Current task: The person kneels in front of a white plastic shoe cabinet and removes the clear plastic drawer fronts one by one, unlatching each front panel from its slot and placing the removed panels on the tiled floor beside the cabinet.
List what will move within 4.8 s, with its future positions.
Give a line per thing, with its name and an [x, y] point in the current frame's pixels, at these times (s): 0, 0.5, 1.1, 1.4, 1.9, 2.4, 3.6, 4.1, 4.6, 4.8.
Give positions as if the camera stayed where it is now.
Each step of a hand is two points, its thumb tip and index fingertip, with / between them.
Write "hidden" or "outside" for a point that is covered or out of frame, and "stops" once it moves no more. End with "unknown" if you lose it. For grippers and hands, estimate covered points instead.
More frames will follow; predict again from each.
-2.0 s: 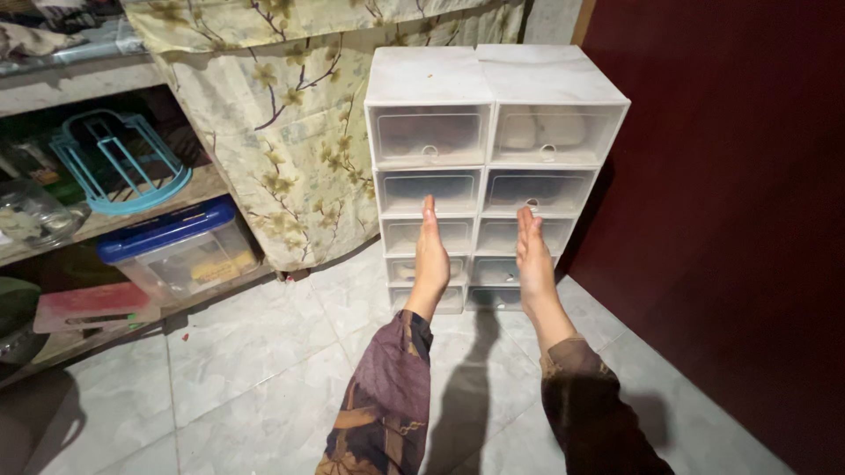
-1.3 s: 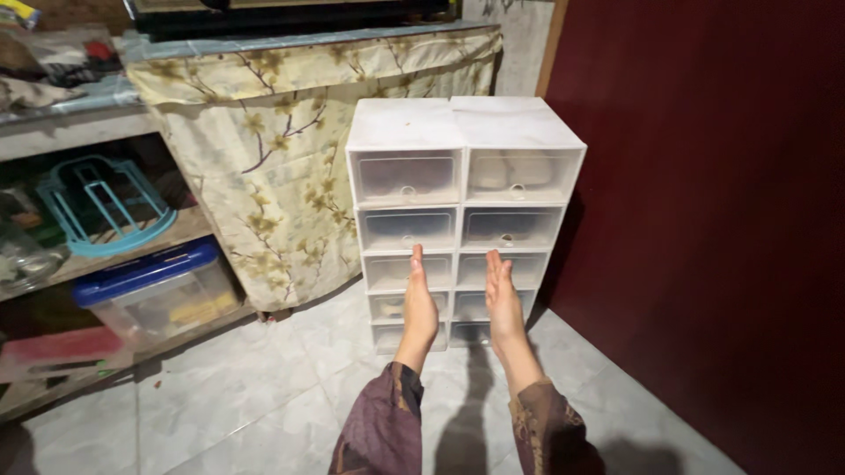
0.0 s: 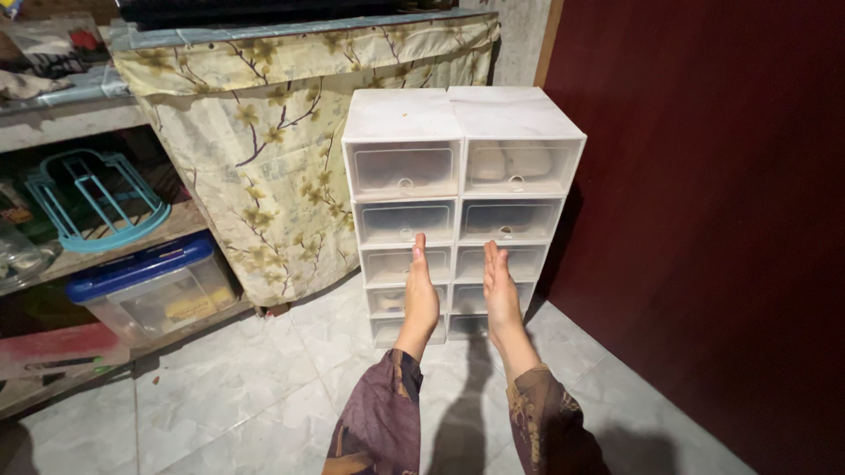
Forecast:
left hand: [415, 254]/[421, 236] [422, 217]/[427, 202] [440, 202]/[445, 189] [446, 201]/[454, 188] [453, 197]/[460, 186] [463, 197]/[462, 193] [473, 182]/[459, 168] [477, 178]/[462, 160] [557, 146]/[567, 126] [557, 144]/[568, 132]
right hand: [506, 252]/[494, 243] [507, 219]/[498, 215] [512, 201]/[502, 198] [504, 202]/[509, 193] [504, 201]/[511, 189] [498, 197]/[512, 186] [514, 199]/[523, 197] [570, 158]/[579, 152] [576, 156]/[584, 148] [578, 158]/[586, 147]

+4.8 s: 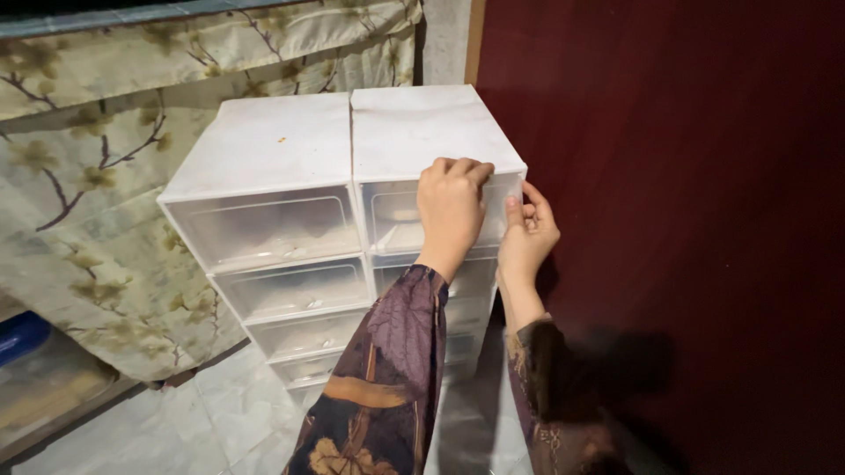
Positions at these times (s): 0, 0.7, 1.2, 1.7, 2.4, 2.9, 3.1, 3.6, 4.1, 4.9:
clear plastic drawer front panel: [442, 218] [437, 218] [438, 218] [436, 217] [450, 247] [448, 267] [438, 276] [214, 330] outside outside
left hand: [476, 186]/[490, 169] [476, 178]/[487, 172] [475, 180]/[487, 173] [467, 177]/[467, 157] [380, 251]/[373, 245] [373, 278]/[368, 269] [359, 284]/[356, 276] [166, 342]/[172, 336] outside outside
right hand: [509, 198]/[519, 182] [504, 200]/[513, 184] [504, 200]/[510, 187] [506, 209]/[517, 198] [528, 231]/[530, 216] [515, 254]/[515, 223] [502, 277]/[508, 225] [343, 297]/[341, 272] [107, 408]/[118, 381] outside

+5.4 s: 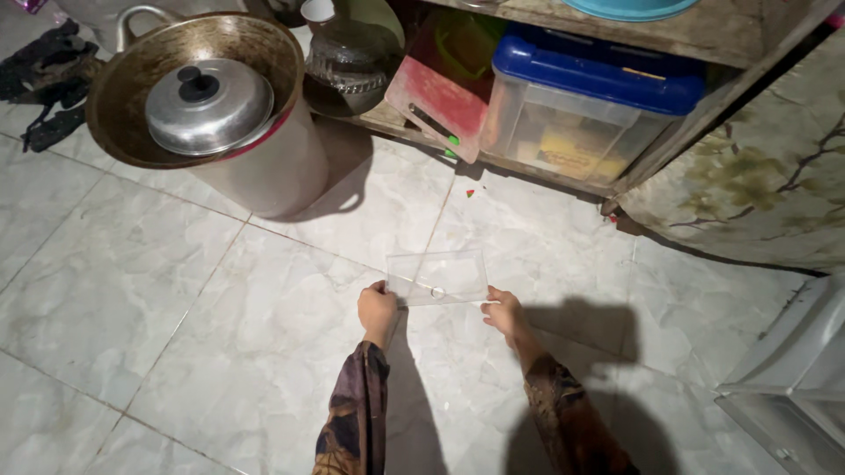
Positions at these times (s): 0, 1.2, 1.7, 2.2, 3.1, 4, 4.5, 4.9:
left hand: [387, 291]/[385, 283] [838, 276]/[790, 258] outside outside outside unknown
right hand: [483, 306]/[489, 287] outside outside outside outside unknown

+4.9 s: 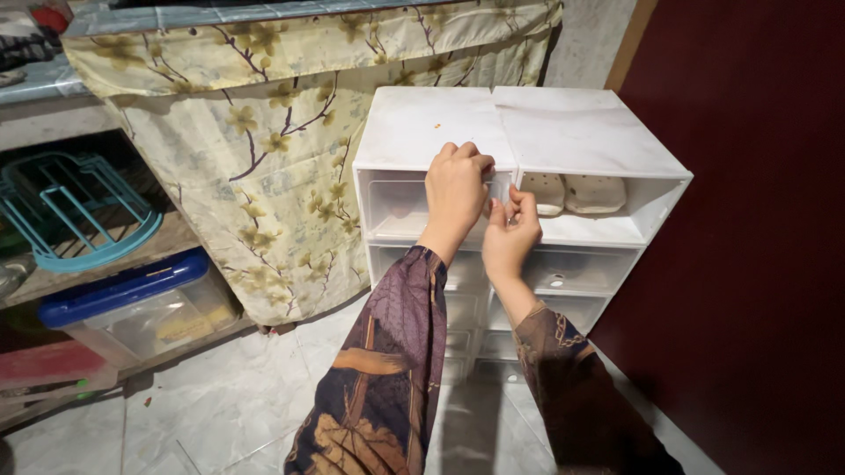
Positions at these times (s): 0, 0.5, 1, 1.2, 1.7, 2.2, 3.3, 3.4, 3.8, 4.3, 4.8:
clear plastic drawer front panel: [434, 207] [432, 208] [433, 205] [434, 207] [433, 206] [424, 248] outside outside outside [188, 459] hidden
left hand: [483, 176]/[490, 169] [481, 175]/[490, 168] [487, 170]/[492, 166] [483, 172]/[490, 164] [357, 206]/[348, 195] [347, 263]/[343, 247] outside outside outside outside [123, 424]/[120, 417]
right hand: [494, 202]/[506, 190] [495, 205]/[505, 193] [498, 206]/[506, 194] [491, 206]/[505, 197] [486, 236]/[504, 190] [488, 265]/[489, 244] [187, 462]/[188, 447] [178, 474]/[184, 459] [196, 462]/[200, 447] [213, 458]/[215, 442] [234, 415]/[236, 402]

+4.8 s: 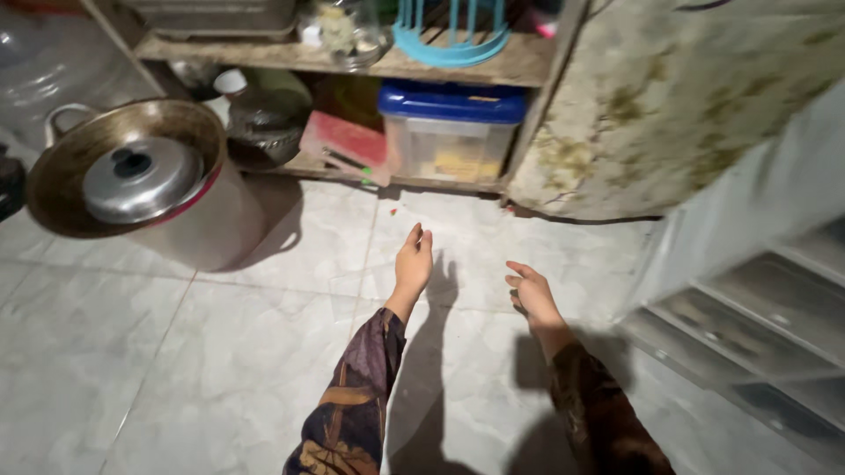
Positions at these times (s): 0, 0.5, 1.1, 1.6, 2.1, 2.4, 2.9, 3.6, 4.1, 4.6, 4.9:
left hand: [427, 233]/[417, 224] [595, 211]/[575, 199] outside outside outside outside outside outside outside outside outside
right hand: [509, 278]/[506, 266] [693, 282]/[684, 271] outside outside outside outside outside outside outside outside outside

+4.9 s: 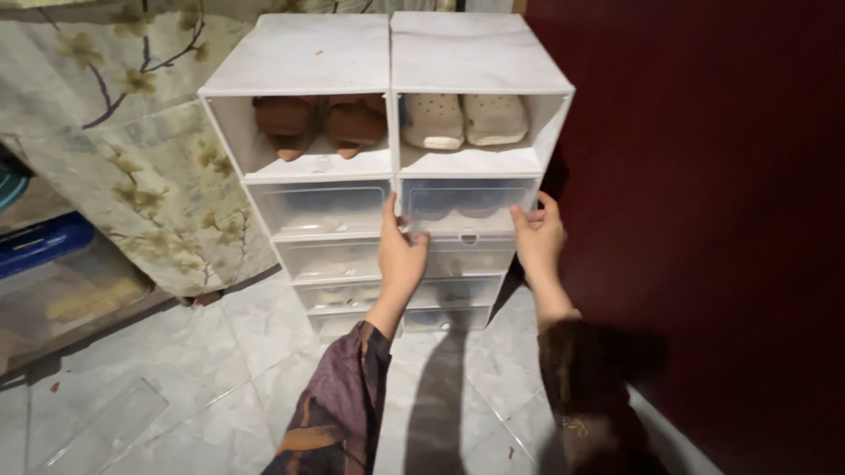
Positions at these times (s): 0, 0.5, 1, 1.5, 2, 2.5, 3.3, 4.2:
clear plastic drawer front panel: [469, 212] [465, 214] [474, 214] [469, 214] [469, 211] [466, 206] [466, 207] [467, 239]
left hand: [425, 237]/[391, 195] [432, 221]/[403, 161] [436, 218]/[415, 160] [424, 206]/[416, 161] [448, 180]/[451, 164] [472, 182]/[475, 175] [471, 183]/[476, 175] [411, 243]/[406, 226]
right hand: [513, 209]/[535, 195] [516, 207]/[532, 185] [523, 208]/[537, 189] [522, 210]/[535, 194] [523, 209]/[536, 189] [517, 208]/[530, 189] [515, 208]/[526, 192] [529, 249]/[534, 229]

